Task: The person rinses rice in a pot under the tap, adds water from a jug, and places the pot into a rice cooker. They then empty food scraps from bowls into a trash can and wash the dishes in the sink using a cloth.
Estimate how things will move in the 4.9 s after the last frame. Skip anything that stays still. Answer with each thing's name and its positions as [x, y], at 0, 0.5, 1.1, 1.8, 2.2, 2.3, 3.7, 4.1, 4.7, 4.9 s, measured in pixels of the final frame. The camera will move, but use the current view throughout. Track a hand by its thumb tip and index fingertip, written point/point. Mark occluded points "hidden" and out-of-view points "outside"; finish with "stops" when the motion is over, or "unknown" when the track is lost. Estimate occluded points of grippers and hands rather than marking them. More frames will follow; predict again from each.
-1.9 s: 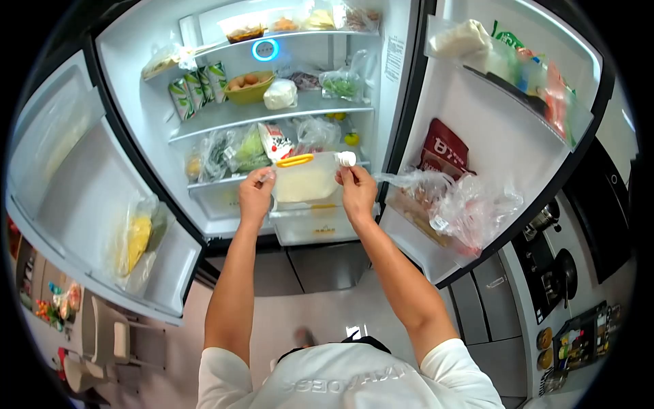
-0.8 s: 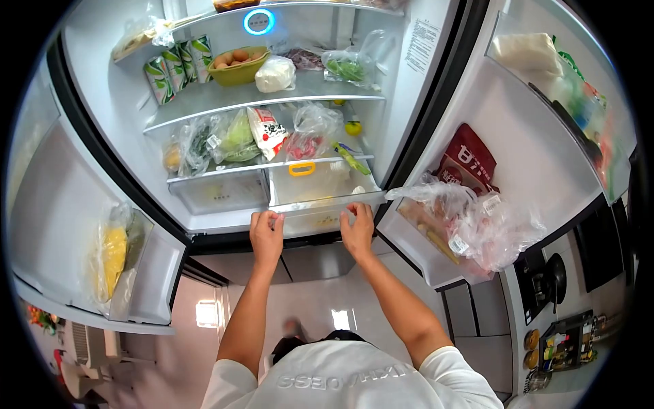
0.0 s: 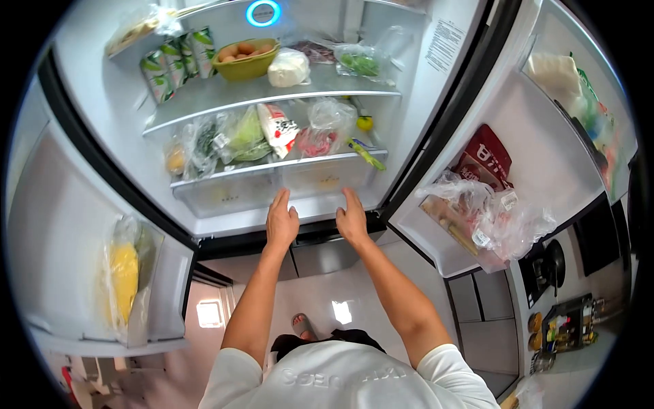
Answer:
dark fridge door with red decoration: [82, 220] [82, 220] [76, 236] [145, 146] [153, 119] [155, 112] [159, 117] stops
dark fridge door with control panel: [531, 158] [531, 158] [531, 158] [531, 158] [531, 158] [531, 158] [521, 168] [491, 174] [357, 115] [352, 120]
left hand: [292, 208]/[287, 191] [186, 345]/[172, 334] [119, 366]/[112, 353] [197, 273]/[181, 261] [225, 226]/[210, 212] [226, 221]/[212, 205] [488, 284]/[491, 269] [393, 290]/[394, 259] [281, 223]/[277, 201] [303, 222]/[298, 198]
right hand: [343, 209]/[348, 188] [232, 293]/[220, 284] [137, 368]/[125, 361] [267, 254]/[269, 231] [277, 206]/[277, 189] [277, 204]/[279, 187] [527, 272]/[522, 261] [468, 281]/[452, 285] [361, 205]/[365, 191] [369, 212]/[376, 195]

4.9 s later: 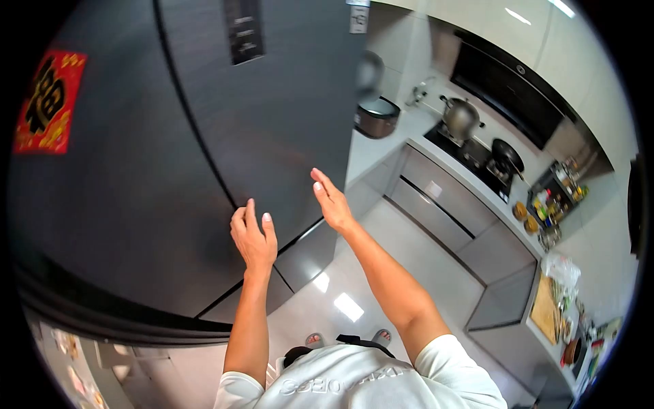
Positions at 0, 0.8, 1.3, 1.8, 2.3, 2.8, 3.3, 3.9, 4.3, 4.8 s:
left hand: [272, 217]/[258, 202] [528, 307]/[532, 299] [561, 338]/[564, 335] [575, 350]/[576, 347] [580, 341]/[579, 336] [591, 333]/[590, 332] [591, 340]/[591, 339] [589, 343]/[588, 342] [590, 337]/[589, 336] [586, 335]/[585, 334]
right hand: [318, 184]/[316, 171] [540, 330]/[535, 325] [555, 366]/[552, 364] [564, 379]/[563, 378] [584, 365]/[584, 364] [591, 350]/[589, 351] [595, 342]/[594, 341] [595, 340]/[594, 340] [593, 342]/[592, 341] [590, 344]/[589, 343]

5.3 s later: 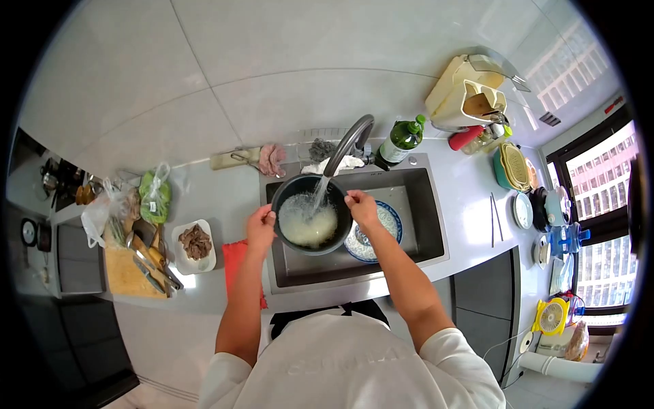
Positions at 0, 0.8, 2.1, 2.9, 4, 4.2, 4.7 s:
black and copper rice cooker pot: [311, 215] [309, 217] [319, 223] [343, 210] [322, 233] [332, 237] [370, 236]
left hand: [275, 214]/[275, 208] [272, 216]/[272, 211] [280, 217]/[281, 213] [310, 217]/[307, 213] [277, 237]/[279, 224] [286, 240]/[288, 229] [325, 245]/[326, 235]
right hand: [346, 200]/[346, 197] [344, 201]/[346, 199] [354, 208]/[355, 206] [376, 184]/[395, 171] [365, 243]/[365, 234] [376, 249]/[377, 239] [417, 245]/[421, 235]

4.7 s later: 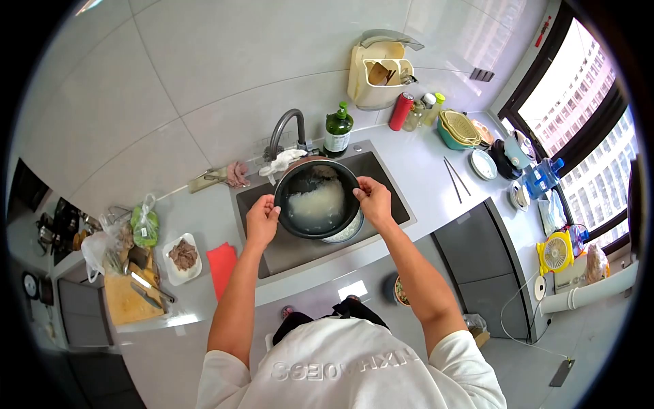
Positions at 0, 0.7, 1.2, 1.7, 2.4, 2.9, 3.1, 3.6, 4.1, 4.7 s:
black and copper rice cooker pot: [317, 198] [326, 181] [327, 175] [328, 166] [328, 161] [327, 160] [326, 159] [325, 158] [325, 157] [344, 170]
left hand: [278, 209]/[277, 200] [290, 194]/[288, 187] [289, 188]/[286, 180] [292, 178]/[288, 170] [291, 175]/[288, 167] [290, 175]/[287, 167] [289, 175]/[286, 167] [288, 175]/[285, 167] [287, 175]/[285, 167] [315, 169]/[315, 158]
right hand: [356, 191]/[357, 182] [373, 178]/[375, 169] [371, 173]/[373, 165] [373, 164]/[376, 156] [374, 162]/[378, 154] [373, 162]/[376, 155] [372, 163]/[375, 156] [371, 162]/[375, 155] [372, 164]/[376, 156] [388, 169]/[390, 165]

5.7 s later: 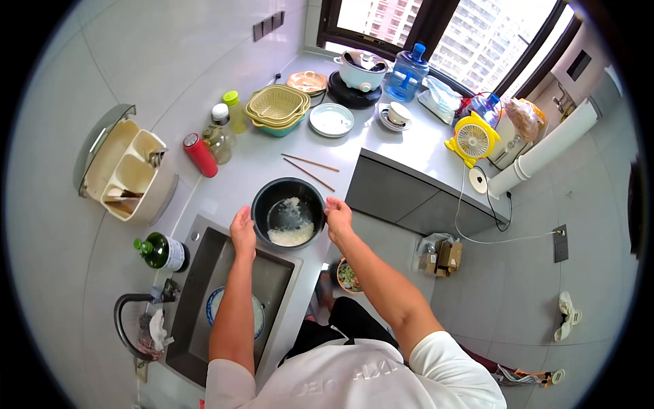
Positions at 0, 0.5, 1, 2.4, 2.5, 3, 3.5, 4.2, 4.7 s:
black and copper rice cooker pot: [289, 214] [292, 202] [294, 179] stops
large blue water jug: [406, 75] [406, 75] [406, 75] [406, 73] [405, 73] [411, 77] [423, 71] [321, 144] [269, 281]
blue jug cap: [418, 49] [418, 49] [418, 49] [418, 49] [418, 49] [428, 54] [439, 37] [368, 53] [276, 256]
left hand: [252, 222]/[247, 206] [264, 201]/[259, 188] [362, 139]/[358, 131] [411, 78]/[405, 73] [413, 79]/[406, 75] [419, 80]/[418, 78] [434, 73]/[431, 66] [369, 151]/[357, 143] [305, 293]/[289, 294]
right hand: [325, 211]/[326, 199] [329, 196]/[331, 184] [394, 158]/[393, 147] [428, 56]/[431, 50] [426, 50]/[430, 41] [430, 51]/[434, 44] [442, 39]/[446, 30] [377, 71]/[367, 38] [277, 274]/[247, 239]

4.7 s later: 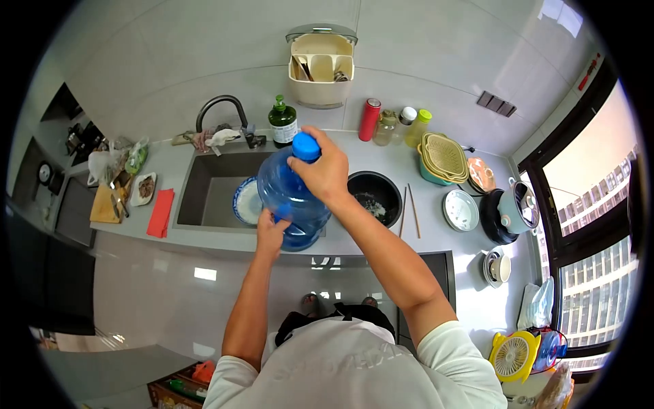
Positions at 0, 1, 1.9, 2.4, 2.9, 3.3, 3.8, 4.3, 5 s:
large blue water jug: [293, 194] [336, 190] [343, 191] [338, 192] [338, 192] [338, 192] [338, 192] [339, 189] [327, 218]
blue jug cap: [306, 146] [345, 157] [350, 144] [432, 220] [470, 268] stops
left hand: [291, 217]/[287, 204] [330, 216]/[330, 202] [328, 176]/[328, 161] [403, 243]/[415, 227] [455, 265]/[466, 252] [456, 258]/[466, 244] [341, 225]/[336, 213] [321, 203]/[328, 209] [337, 200]/[325, 220]
right hand: [295, 159]/[310, 128] [334, 170]/[345, 141] [343, 159]/[345, 130] [428, 228]/[443, 214] [471, 271]/[483, 264] [470, 265]/[481, 256] [392, 198]/[396, 182] [361, 185]/[381, 168] [379, 207]/[374, 207]

